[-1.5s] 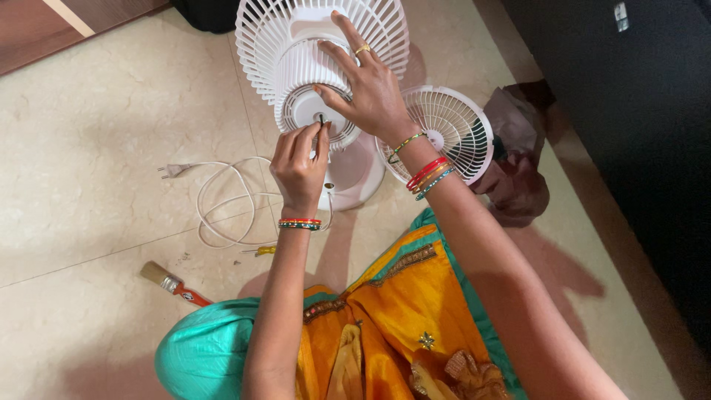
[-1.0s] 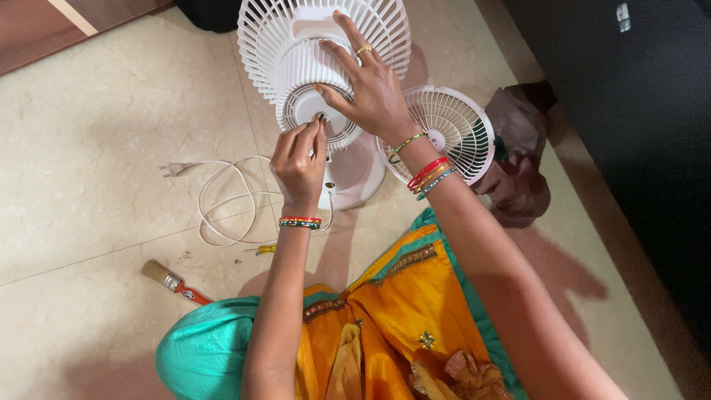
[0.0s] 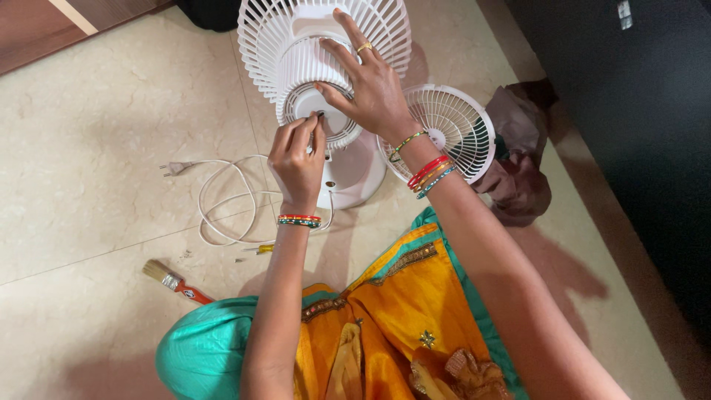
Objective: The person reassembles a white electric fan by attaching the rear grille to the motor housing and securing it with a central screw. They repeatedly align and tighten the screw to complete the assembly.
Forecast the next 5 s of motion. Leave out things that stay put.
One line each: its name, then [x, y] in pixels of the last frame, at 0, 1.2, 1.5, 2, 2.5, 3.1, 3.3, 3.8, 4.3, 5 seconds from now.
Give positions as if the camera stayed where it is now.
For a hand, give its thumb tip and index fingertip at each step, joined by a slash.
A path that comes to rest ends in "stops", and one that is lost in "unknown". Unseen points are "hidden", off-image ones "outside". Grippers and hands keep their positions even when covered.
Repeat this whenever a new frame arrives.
left hand: [318, 122]/[315, 118] [329, 116]/[317, 124] [329, 122]/[322, 125] [322, 126]/[327, 114] [328, 125]/[321, 123] [324, 124]/[319, 117] [321, 124]/[318, 117] [322, 123]/[319, 115] [330, 114]/[317, 130] [332, 120]/[318, 127]

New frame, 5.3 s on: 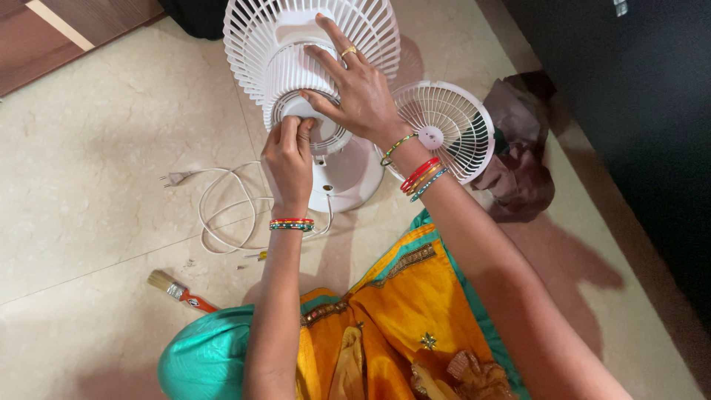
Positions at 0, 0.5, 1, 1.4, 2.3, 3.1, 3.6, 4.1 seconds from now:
small black screw: [308, 124] [308, 125] [303, 133] [300, 132] [275, 146] stops
left hand: [312, 119]/[302, 126] [313, 131]/[305, 139] [304, 140]/[298, 136] [302, 138]/[296, 134] [276, 151]/[281, 150] stops
right hand: [305, 94]/[311, 48] [304, 94]/[309, 48] [303, 98]/[306, 52] [304, 105]/[306, 51] [307, 99]/[309, 51] [303, 99]/[319, 45] [299, 92]/[312, 32] [302, 95]/[314, 44]

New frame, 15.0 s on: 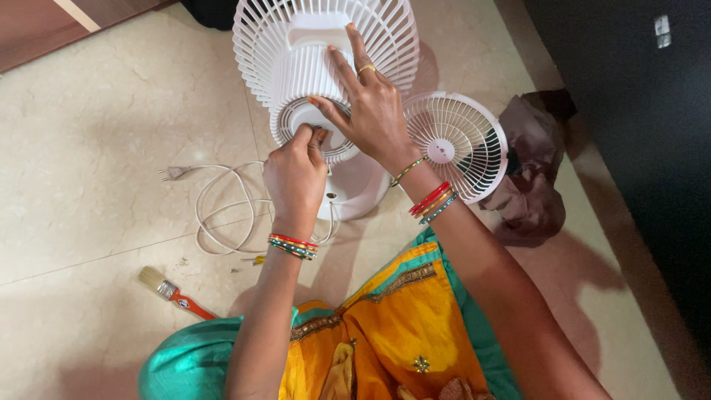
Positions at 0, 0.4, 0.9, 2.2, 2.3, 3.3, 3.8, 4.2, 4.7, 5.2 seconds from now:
left hand: [317, 135]/[314, 142] [320, 136]/[312, 131] [318, 145]/[309, 146] [317, 151]/[315, 149] [318, 149]/[317, 150] [320, 143]/[314, 142] [320, 135]/[310, 147] [324, 138]/[308, 146] [316, 131]/[310, 146] [322, 142]/[310, 143]
right hand: [312, 101]/[334, 47] [313, 104]/[333, 51] [309, 109]/[331, 50] [310, 109]/[333, 55] [312, 108]/[333, 56] [311, 103]/[309, 54] stops

